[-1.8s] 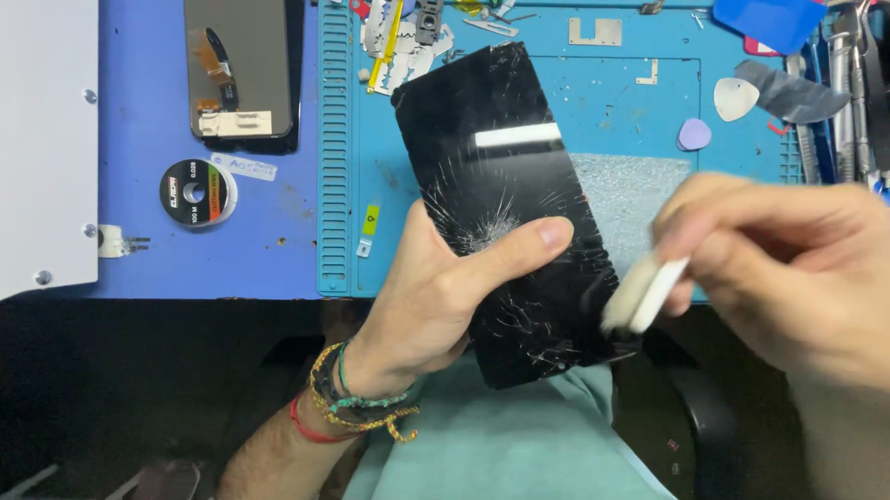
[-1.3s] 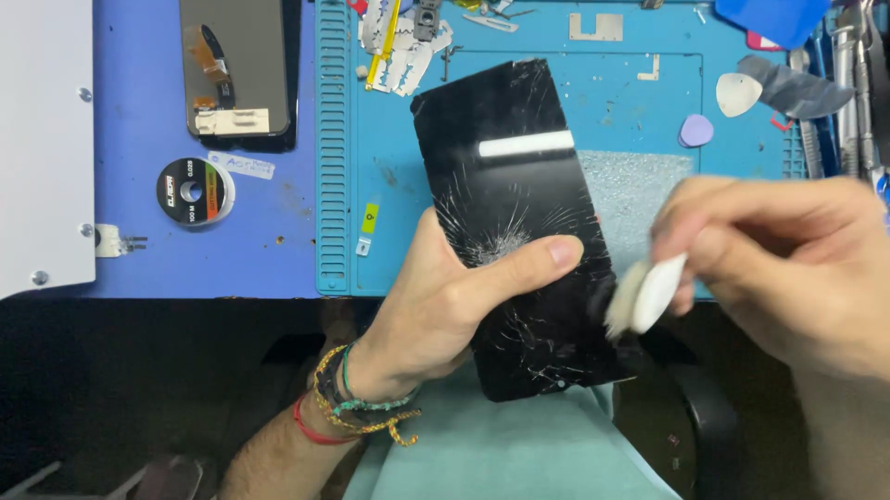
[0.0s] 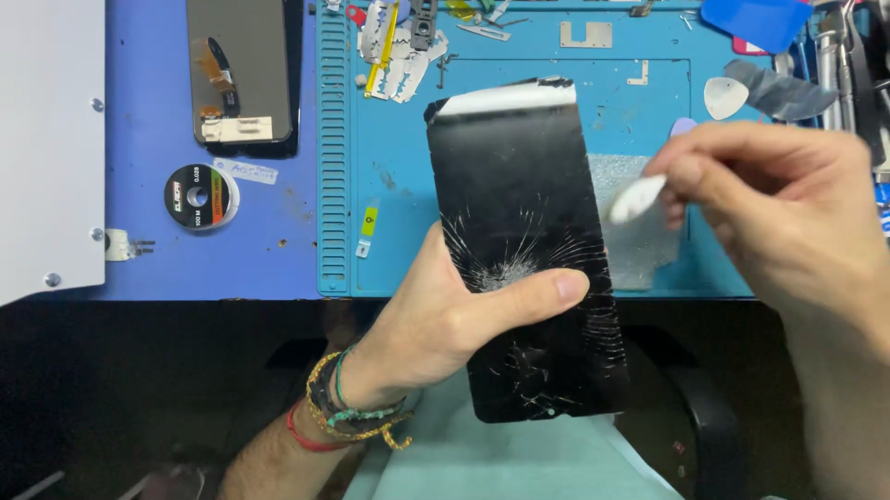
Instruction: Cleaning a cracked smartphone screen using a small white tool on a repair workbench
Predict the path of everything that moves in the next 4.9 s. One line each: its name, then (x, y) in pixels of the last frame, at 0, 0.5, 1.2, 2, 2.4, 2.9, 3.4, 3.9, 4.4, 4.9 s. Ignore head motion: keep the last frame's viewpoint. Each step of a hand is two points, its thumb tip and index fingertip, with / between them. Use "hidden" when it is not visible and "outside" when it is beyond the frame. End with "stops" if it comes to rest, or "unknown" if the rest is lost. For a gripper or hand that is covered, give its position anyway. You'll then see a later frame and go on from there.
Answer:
cracked black smartphone screen: (527, 251) (528, 251) (532, 250) (536, 252) (530, 240) (535, 242) (538, 243) (541, 241) stops
small white cleaning brush: (638, 199) (632, 222) (624, 259) (646, 219) (699, 223) (644, 217) (661, 194) (667, 191) (714, 214) (691, 226)
left hand: (580, 281)/(586, 228) (587, 284)/(597, 229) (585, 278)/(600, 217) (588, 279)/(594, 217) (585, 274)/(593, 199) (589, 265)/(598, 210) (586, 263)/(594, 208) (591, 261)/(589, 209) (593, 266)/(596, 186) (594, 262)/(596, 197)
right hand: (669, 187)/(651, 196) (666, 202)/(645, 208) (661, 201)/(643, 211) (680, 207)/(653, 216) (743, 189)/(709, 194) (679, 199)/(654, 227) (690, 186)/(672, 183) (698, 185)/(675, 187) (752, 191)/(756, 176) (689, 213)/(640, 202)

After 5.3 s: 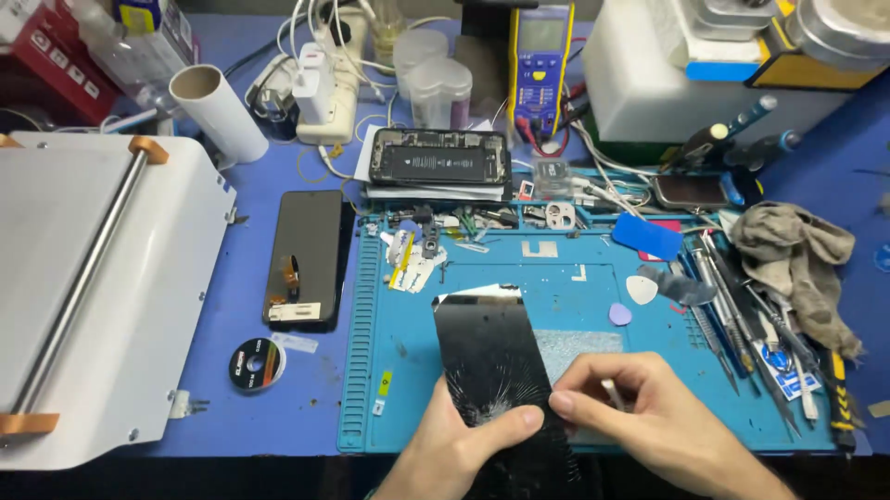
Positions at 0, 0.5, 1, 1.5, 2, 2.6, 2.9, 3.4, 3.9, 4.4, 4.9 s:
cracked black smartphone screen: (501, 399) (500, 400) (490, 399) (489, 400) (484, 388) (500, 388) (503, 377) (515, 402) (523, 401) (524, 414) (525, 424)
small white cleaning brush: (612, 393) (602, 397) (643, 398) (683, 399) (722, 400) (748, 375) (689, 382) (632, 410) (588, 441) (591, 400) (594, 409)
left hand: (536, 408)/(532, 367) (522, 406)/(522, 345) (510, 398)/(516, 341) (506, 386)/(513, 345) (507, 396)/(510, 358) (525, 390)/(540, 355) (527, 383)/(536, 366) (529, 391)/(516, 327) (533, 380)/(532, 376) (534, 389)/(545, 376) (537, 397)/(555, 376)
right hand: (551, 396)/(556, 419) (548, 394)/(562, 424) (582, 397)/(585, 414) (612, 410)/(632, 424) (660, 392)/(684, 410) (700, 373)/(690, 328) (679, 384)/(689, 377) (649, 388)/(649, 378) (598, 414)/(596, 405) (607, 371)/(607, 367) (607, 376)/(614, 377)

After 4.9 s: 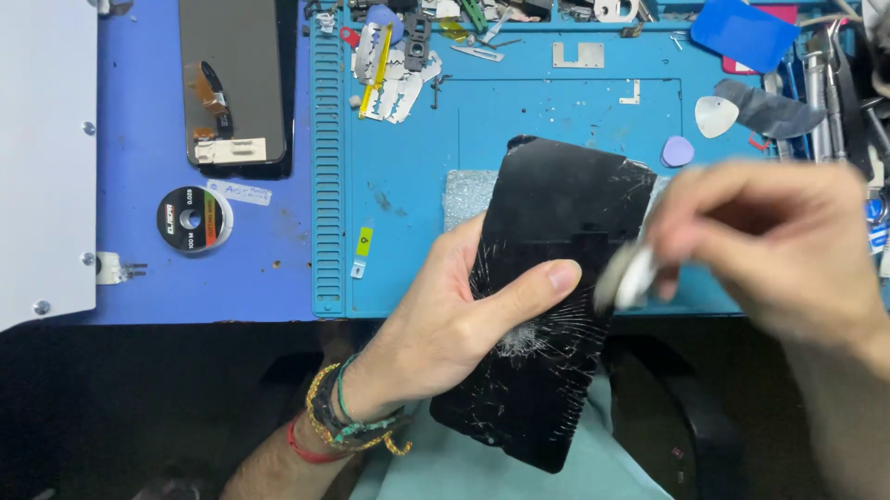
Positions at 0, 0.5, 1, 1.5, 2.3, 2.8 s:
cracked black smartphone screen: (545, 301) (540, 312) (571, 309) (677, 226) (669, 228) (628, 272)
small white cleaning brush: (631, 276) (640, 221) hidden hidden hidden hidden
left hand: (568, 269)/(590, 237) (563, 283)/(571, 264) (594, 287)/(608, 214) (509, 224)/(546, 240) (559, 268)/(558, 291) (562, 268)/(537, 258)
right hand: (659, 236)/(666, 237) (667, 197)/(677, 203) (651, 228)/(662, 263) (814, 136)/(797, 165) (790, 131)/(782, 194) (737, 168)/(733, 203)

